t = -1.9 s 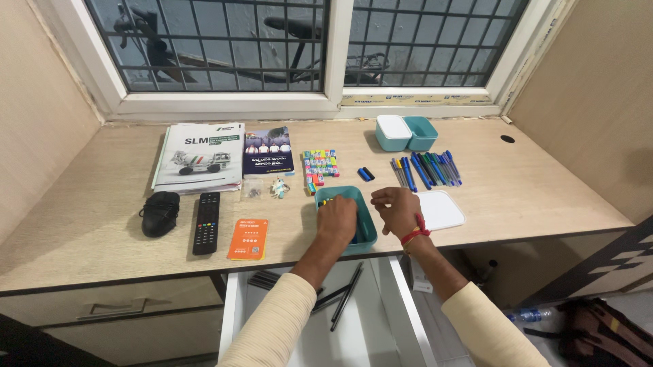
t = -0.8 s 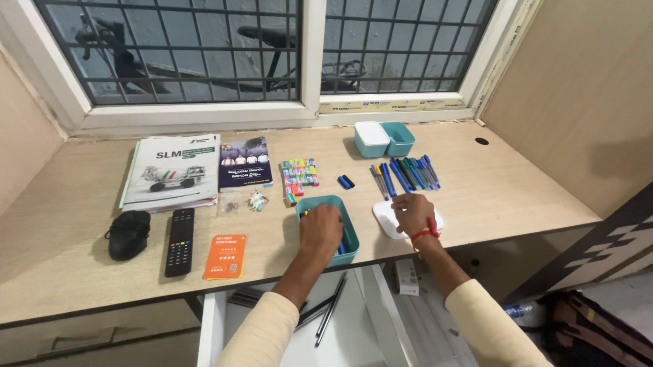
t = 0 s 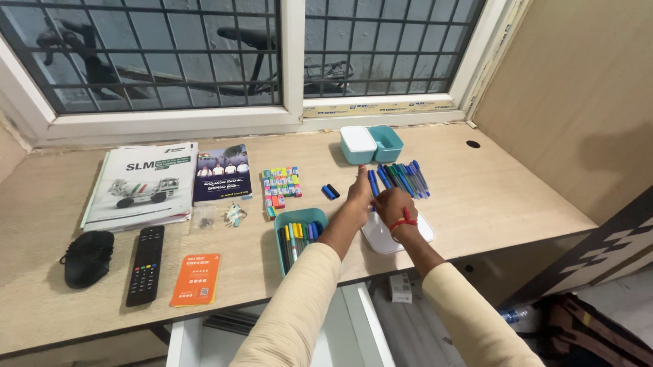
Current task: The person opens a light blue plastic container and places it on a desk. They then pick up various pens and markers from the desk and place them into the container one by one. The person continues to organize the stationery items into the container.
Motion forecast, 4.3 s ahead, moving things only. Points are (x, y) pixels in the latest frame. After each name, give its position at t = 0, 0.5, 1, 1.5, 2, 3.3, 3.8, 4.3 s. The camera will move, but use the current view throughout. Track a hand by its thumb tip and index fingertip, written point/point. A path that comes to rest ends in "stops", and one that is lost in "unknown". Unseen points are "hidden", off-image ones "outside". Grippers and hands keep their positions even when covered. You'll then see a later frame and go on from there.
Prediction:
grey pen with dark blue cap: hidden hidden (361, 187) (337, 176) (298, 214) hidden hidden hidden
left hand: (361, 165)/(367, 179) (355, 165)/(363, 189) (352, 166)/(358, 182) (341, 189)/(349, 190) (300, 234)/(298, 233) (258, 275)/(269, 261) (258, 277)/(265, 261) (258, 279)/(263, 263)
right hand: (372, 200)/(377, 201) (369, 206)/(371, 205) (368, 202)/(371, 197) (353, 211)/(352, 202) (303, 253)/(308, 245) (287, 264)/(300, 258) (292, 263)/(297, 253) (287, 264)/(289, 256)

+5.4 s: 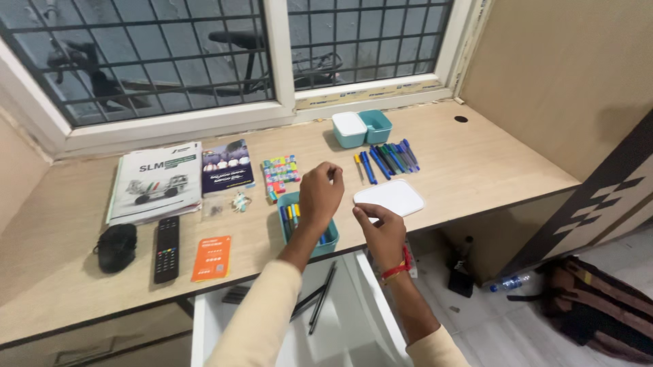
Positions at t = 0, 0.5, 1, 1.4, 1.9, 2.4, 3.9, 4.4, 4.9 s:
pen with yellow cap: (359, 168) (359, 168) (360, 167) (356, 166) (352, 164) (338, 155) (282, 220) (286, 225) hidden
left hand: (339, 169)/(338, 172) (353, 173)/(349, 176) (355, 172)/(358, 172) (355, 171)/(355, 174) (353, 165)/(355, 167) (348, 165)/(349, 170) (270, 234)/(276, 231) (249, 239)/(255, 232) (254, 241)/(259, 236)
right hand: (356, 209)/(359, 205) (376, 186)/(371, 173) (361, 181)/(361, 171) (359, 183)/(361, 174) (369, 171)/(371, 165) (359, 178)/(362, 167) (294, 231)/(298, 233) (295, 233)/(307, 230) (293, 236)/(296, 232)

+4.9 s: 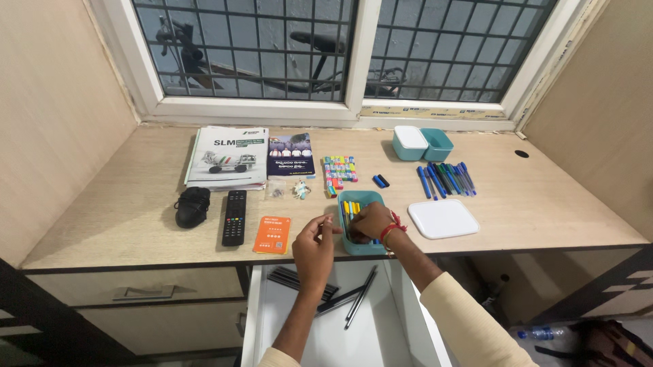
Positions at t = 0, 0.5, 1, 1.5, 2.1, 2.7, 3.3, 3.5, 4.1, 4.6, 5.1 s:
blue pen with blue cap: (424, 182) (424, 182) (424, 182) (424, 182) (424, 182) (424, 182) (423, 180) (425, 179) (420, 180) (421, 168) (416, 160)
left hand: (331, 219)/(334, 216) (329, 222)/(332, 217) (330, 222)/(332, 217) (335, 224)/(336, 219) (411, 181)/(411, 181) (433, 180)/(431, 180) (420, 180)/(421, 184) (423, 180)/(426, 184) (418, 182)/(422, 184) (419, 175)/(418, 176) (419, 171)/(418, 173)
right hand: (353, 226)/(354, 223) (355, 227)/(353, 224) (353, 226)/(353, 221) (397, 206)/(395, 206) (427, 205)/(421, 208) (461, 211)/(447, 207) (437, 193)/(437, 188) (433, 189)/(433, 186) (425, 191)/(428, 190) (424, 182)/(427, 180) (420, 184)/(423, 178)

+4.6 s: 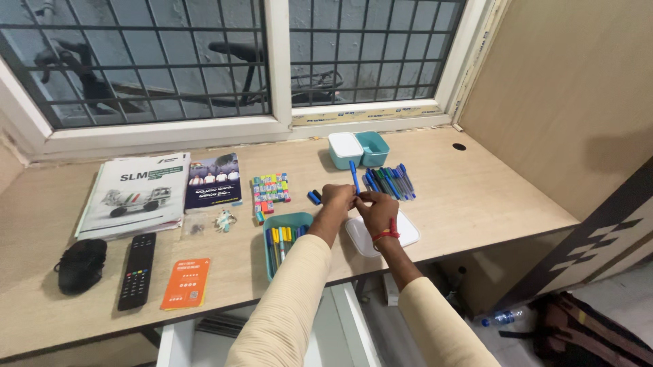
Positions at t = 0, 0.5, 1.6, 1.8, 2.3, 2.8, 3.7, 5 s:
blue pen with blue cap: (355, 178) (342, 175) (281, 263) (276, 278) (283, 296) (283, 275) (279, 250) hidden
left hand: (354, 186)/(354, 188) (347, 186)/(347, 188) (288, 285)/(291, 278) (284, 301)/(288, 293) (283, 314)/(287, 302) (282, 305)/(284, 295) (248, 305)/(255, 298) (248, 305)/(254, 299)
right hand: (355, 196)/(358, 194) (345, 203)/(348, 196) (295, 314)/(291, 301) (290, 327)/(285, 316) (299, 305)/(302, 294) (290, 282)/(291, 277) (279, 250)/(285, 251) (278, 248)/(290, 253)

